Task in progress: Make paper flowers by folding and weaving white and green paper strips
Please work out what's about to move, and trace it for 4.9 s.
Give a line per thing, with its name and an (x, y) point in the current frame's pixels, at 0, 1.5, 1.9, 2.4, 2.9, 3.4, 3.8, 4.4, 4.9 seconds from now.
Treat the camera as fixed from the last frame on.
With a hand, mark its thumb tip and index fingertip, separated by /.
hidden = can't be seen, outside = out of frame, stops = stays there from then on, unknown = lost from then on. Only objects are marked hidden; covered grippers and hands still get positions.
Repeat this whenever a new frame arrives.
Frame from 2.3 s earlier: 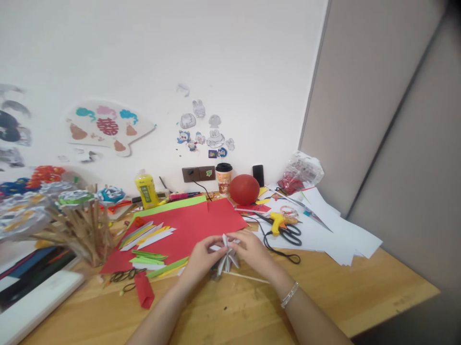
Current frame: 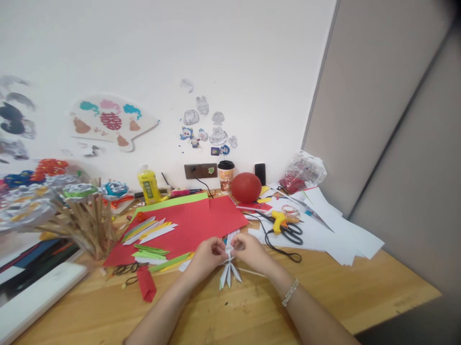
woven white and green paper flower: (229, 263) (222, 261) (221, 262) (227, 260) (225, 259) (226, 254) (223, 251) stops
left hand: (232, 255)/(227, 252) (224, 241)/(218, 246) (226, 244)/(222, 247) (225, 249)/(229, 249) (224, 249)/(225, 246) (221, 250)/(225, 247) (222, 245)/(225, 237) (218, 241)/(219, 242) (217, 246)/(223, 242)
right hand: (233, 253)/(230, 249) (223, 256)/(220, 252) (224, 256)/(226, 257) (230, 248)/(228, 249) (231, 249)/(229, 252) (233, 243)/(230, 245) (229, 245)/(223, 240) (224, 248)/(224, 245) (227, 250)/(224, 247)

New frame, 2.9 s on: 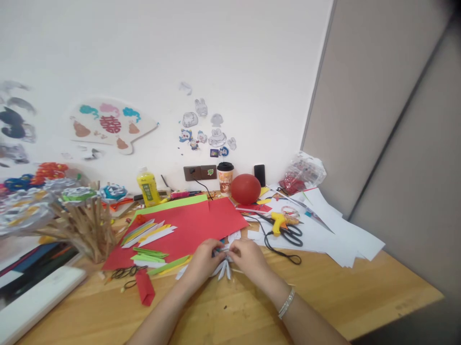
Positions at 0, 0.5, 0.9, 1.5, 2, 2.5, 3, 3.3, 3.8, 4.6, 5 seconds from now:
woven white and green paper flower: (225, 262) (225, 257) (223, 254) (221, 251) (221, 252) (224, 250) (223, 252) (224, 249) (223, 248) (224, 242) (226, 247)
left hand: (223, 251)/(224, 248) (220, 253)/(224, 250) (222, 247)/(224, 239) (218, 243)/(218, 244) (216, 248)/(222, 245) (221, 248)/(227, 242) (221, 248)/(224, 240) (222, 246)/(227, 237) (223, 245)/(224, 242) stops
right hand: (230, 252)/(229, 254) (232, 246)/(229, 247) (228, 247)/(223, 242) (223, 251)/(223, 248) (226, 253)/(224, 249) (228, 251)/(223, 252) (225, 251)/(223, 249) (228, 249)/(225, 239) (229, 244)/(225, 241) (229, 243)/(226, 245) (231, 240)/(228, 244)

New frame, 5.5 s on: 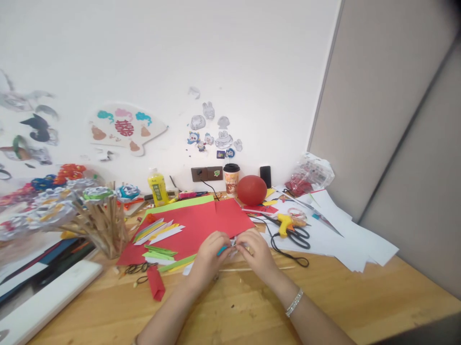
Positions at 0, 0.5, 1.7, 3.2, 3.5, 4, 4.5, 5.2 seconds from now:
woven white and green paper flower: (232, 248) (234, 265) (235, 264) (227, 260) (225, 260) (226, 260) (229, 259) (233, 252)
left hand: (234, 247)/(233, 249) (237, 257)/(229, 254) (235, 262)/(233, 257) (231, 247)/(224, 251) (231, 248)/(225, 251) (231, 249)/(225, 252) (233, 247)/(227, 240) (233, 244)/(229, 245)
right hand: (238, 244)/(237, 248) (235, 252)/(237, 251) (236, 259)/(234, 255) (231, 257)/(226, 259) (228, 262)/(226, 260) (231, 264)/(229, 262) (232, 253)/(233, 254) (238, 245)/(237, 245)

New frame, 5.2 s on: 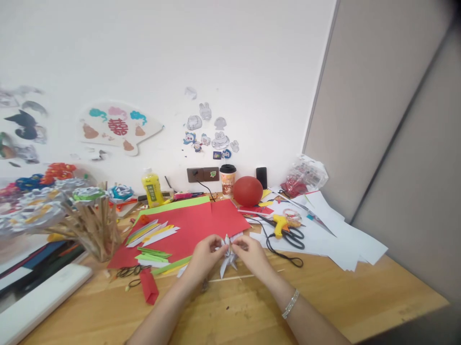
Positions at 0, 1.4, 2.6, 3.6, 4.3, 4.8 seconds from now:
woven white and green paper flower: (228, 254) (230, 245) (231, 254) (230, 254) (231, 267) (231, 265)
left hand: (228, 245)/(225, 246) (231, 247)/(231, 249) (230, 247)/(231, 244) (230, 246)/(229, 247) (227, 260)/(227, 258) (229, 257)/(227, 258)
right hand: (234, 246)/(232, 246) (234, 239)/(234, 244) (233, 244)/(234, 241) (232, 247)/(236, 243) (230, 256)/(231, 252) (230, 257)/(233, 255)

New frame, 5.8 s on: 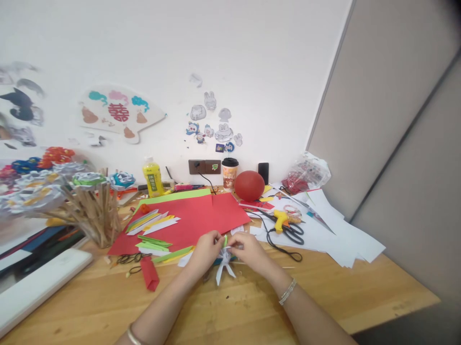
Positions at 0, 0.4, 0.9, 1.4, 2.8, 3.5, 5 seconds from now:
woven white and green paper flower: (225, 258) (223, 257) (221, 257) (220, 255) (226, 250) (229, 242) (227, 242)
left hand: (224, 238)/(222, 245) (221, 236)/(221, 243) (217, 235)/(218, 243) (217, 232)/(217, 241) (230, 240)/(228, 239) (229, 235)/(228, 232) (227, 238)/(226, 237)
right hand: (229, 249)/(227, 250) (228, 248)/(220, 248) (225, 254)/(218, 253) (222, 261)/(217, 243) (235, 241)/(233, 234) (237, 239)/(228, 232) (232, 240)/(231, 237)

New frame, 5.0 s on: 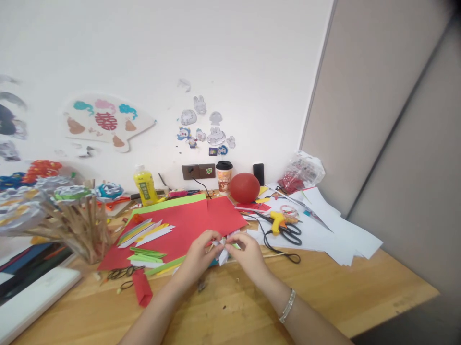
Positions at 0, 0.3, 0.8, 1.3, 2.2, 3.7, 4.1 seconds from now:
woven white and green paper flower: (223, 248) (223, 247) (224, 246) (224, 248) (226, 266) (225, 259) (220, 257)
left hand: (222, 245)/(221, 244) (221, 245)/(220, 245) (223, 244)/(220, 248) (224, 246)/(221, 249) (229, 260)/(222, 257) (227, 242)/(226, 252) (225, 241)/(219, 249)
right hand: (228, 246)/(226, 243) (227, 246)/(226, 243) (229, 245)/(227, 243) (229, 245)/(227, 244) (227, 259)/(228, 254) (231, 250)/(226, 250) (226, 251)/(221, 252)

